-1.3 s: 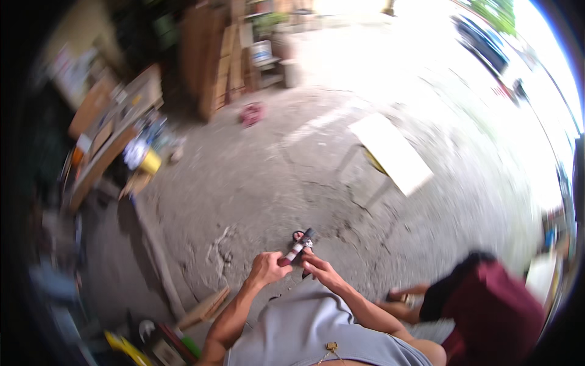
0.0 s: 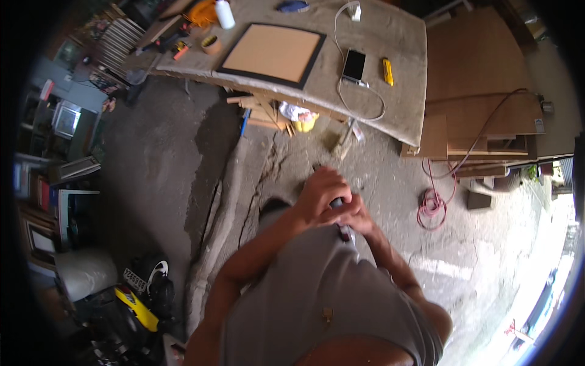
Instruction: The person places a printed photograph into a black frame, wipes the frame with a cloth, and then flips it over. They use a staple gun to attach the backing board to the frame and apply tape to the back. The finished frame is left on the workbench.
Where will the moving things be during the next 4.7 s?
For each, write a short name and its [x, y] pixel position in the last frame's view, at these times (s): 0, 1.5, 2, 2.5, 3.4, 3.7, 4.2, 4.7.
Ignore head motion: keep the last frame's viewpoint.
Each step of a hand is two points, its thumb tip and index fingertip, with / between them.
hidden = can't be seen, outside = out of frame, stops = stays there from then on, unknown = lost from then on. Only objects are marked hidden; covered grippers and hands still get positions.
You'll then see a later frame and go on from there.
dark red staple gun: [340, 212] [227, 326] outside outside outside outside outside outside
left hand: [355, 208]/[347, 195] [231, 299]/[258, 303] outside outside outside outside outside outside
right hand: [337, 217]/[331, 207] [168, 349]/[223, 343] outside outside unknown

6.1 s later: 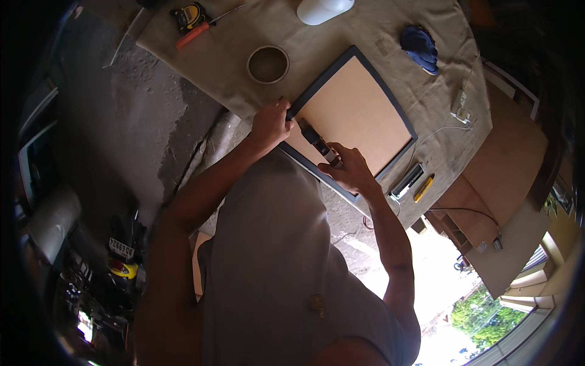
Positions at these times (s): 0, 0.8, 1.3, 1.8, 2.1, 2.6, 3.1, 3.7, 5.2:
dark red staple gun: [320, 145] [354, 128] [358, 95] [371, 143] [364, 136] [358, 123] [374, 124] [388, 138] [358, 156]
left hand: [290, 124]/[285, 108] [304, 114]/[300, 97] [331, 92]/[327, 74] [352, 103]/[350, 75] [354, 155]/[347, 136] [353, 136]/[353, 127] [360, 139]/[363, 125] [385, 135]/[385, 127] [348, 174]/[345, 161]
right hand: [319, 168]/[328, 147] [356, 155]/[357, 134] [367, 119]/[369, 108] [359, 153]/[362, 144] [363, 161]/[370, 150] [373, 138]/[379, 136] [380, 144]/[385, 141] [381, 148]/[384, 147] [355, 175]/[370, 171]

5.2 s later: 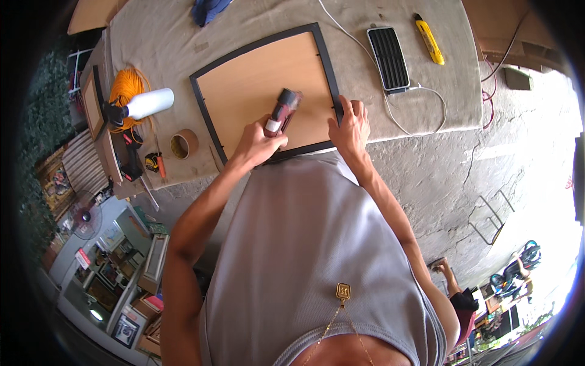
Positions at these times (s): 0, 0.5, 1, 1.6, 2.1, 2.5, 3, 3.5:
dark red staple gun: [281, 115] [305, 105] [310, 73] [298, 68] [261, 74] [257, 84] [221, 90] [261, 109]
left hand: [287, 138]/[280, 130] [271, 62]/[266, 49] [280, 50]/[278, 38] [278, 51]/[276, 35] [256, 59]/[251, 49] [250, 60]/[247, 46] [231, 72]/[224, 62] [228, 67]/[222, 60]
right hand: [327, 119]/[336, 100] [295, 119]/[304, 117] [303, 82]/[315, 89] [290, 83]/[301, 89] [253, 84]/[266, 90] [248, 97]/[260, 102] [212, 98]/[229, 102] [255, 129]/[270, 126]

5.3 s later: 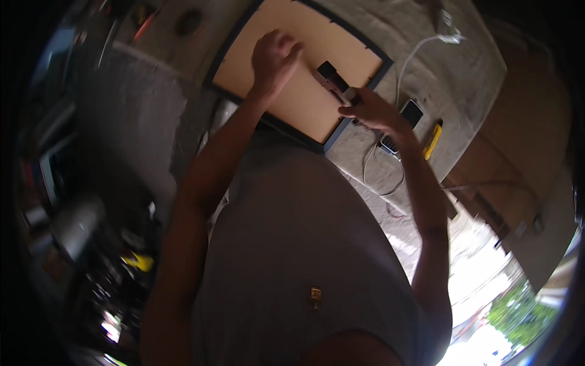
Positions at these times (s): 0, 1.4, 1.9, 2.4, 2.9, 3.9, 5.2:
dark red staple gun: [338, 88] [325, 113] [303, 99] [285, 101] [284, 103] [268, 68] outside
left hand: [302, 46]/[290, 42] [312, 129]/[307, 136] [315, 123]/[306, 132] [296, 110]/[287, 122] [302, 111]/[293, 120] [281, 101]/[273, 110] [244, 88]/[244, 106]
right hand: [336, 112]/[342, 103] [354, 103]/[339, 93] [333, 91]/[314, 84] [312, 85]/[298, 83] [311, 84]/[301, 80] [297, 58]/[282, 54] [359, 11]/outside

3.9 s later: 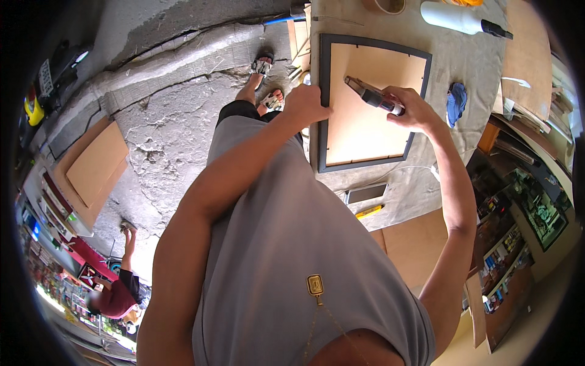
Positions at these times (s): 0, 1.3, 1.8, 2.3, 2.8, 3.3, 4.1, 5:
dark red staple gun: [373, 96] [444, 116] [456, 110] [457, 122] stops
black picture frame with brown backing: [372, 103] [372, 103] [372, 103] [372, 103] [355, 99] [355, 97] [371, 124] [371, 124]
roll of brown tape: [386, 3] [386, 3] [386, 3] [386, 3] [375, 40] [363, 47] [332, 267] [324, 284]
left hand: [333, 109]/[313, 102] [321, 65]/[300, 72] [309, 61]/[291, 65] [339, 23]/outside [373, 30]/[365, 29] [358, 45]/[357, 37] [300, 265]/[365, 242] [289, 272]/[354, 259]
right hand: [389, 115]/[383, 97] [433, 133]/[441, 122] [438, 102]/[452, 111] [376, 139]/[392, 145] [336, 155]/[338, 161] [337, 158]/[340, 161] [292, 240]/[306, 243] [283, 257]/[295, 258]

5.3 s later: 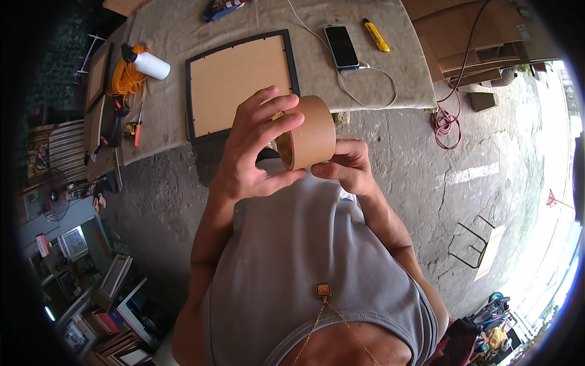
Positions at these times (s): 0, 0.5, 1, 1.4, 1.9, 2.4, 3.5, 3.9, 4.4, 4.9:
roll of brown tape: [305, 133] [316, 123] [327, 123] [333, 122] [332, 121] [337, 125] [302, 138] [261, 98] [247, 79] [255, 82]
left hand: [304, 166]/[298, 108] [291, 146]/[282, 121] [299, 145]/[290, 125] [296, 143]/[290, 122] [313, 145]/[323, 128] [315, 149]/[324, 133] [282, 131]/[284, 128] [247, 97]/[241, 94] [242, 79]/[238, 75] [249, 80]/[244, 76]
right hand: [316, 172]/[308, 162] [314, 161]/[308, 152] [321, 159]/[317, 147] [328, 159]/[324, 146] [329, 162]/[323, 148] [332, 165]/[326, 152] [313, 170]/[312, 159] [298, 86]/[305, 66] [340, 57]/[369, 39] [255, 107]/[267, 100]

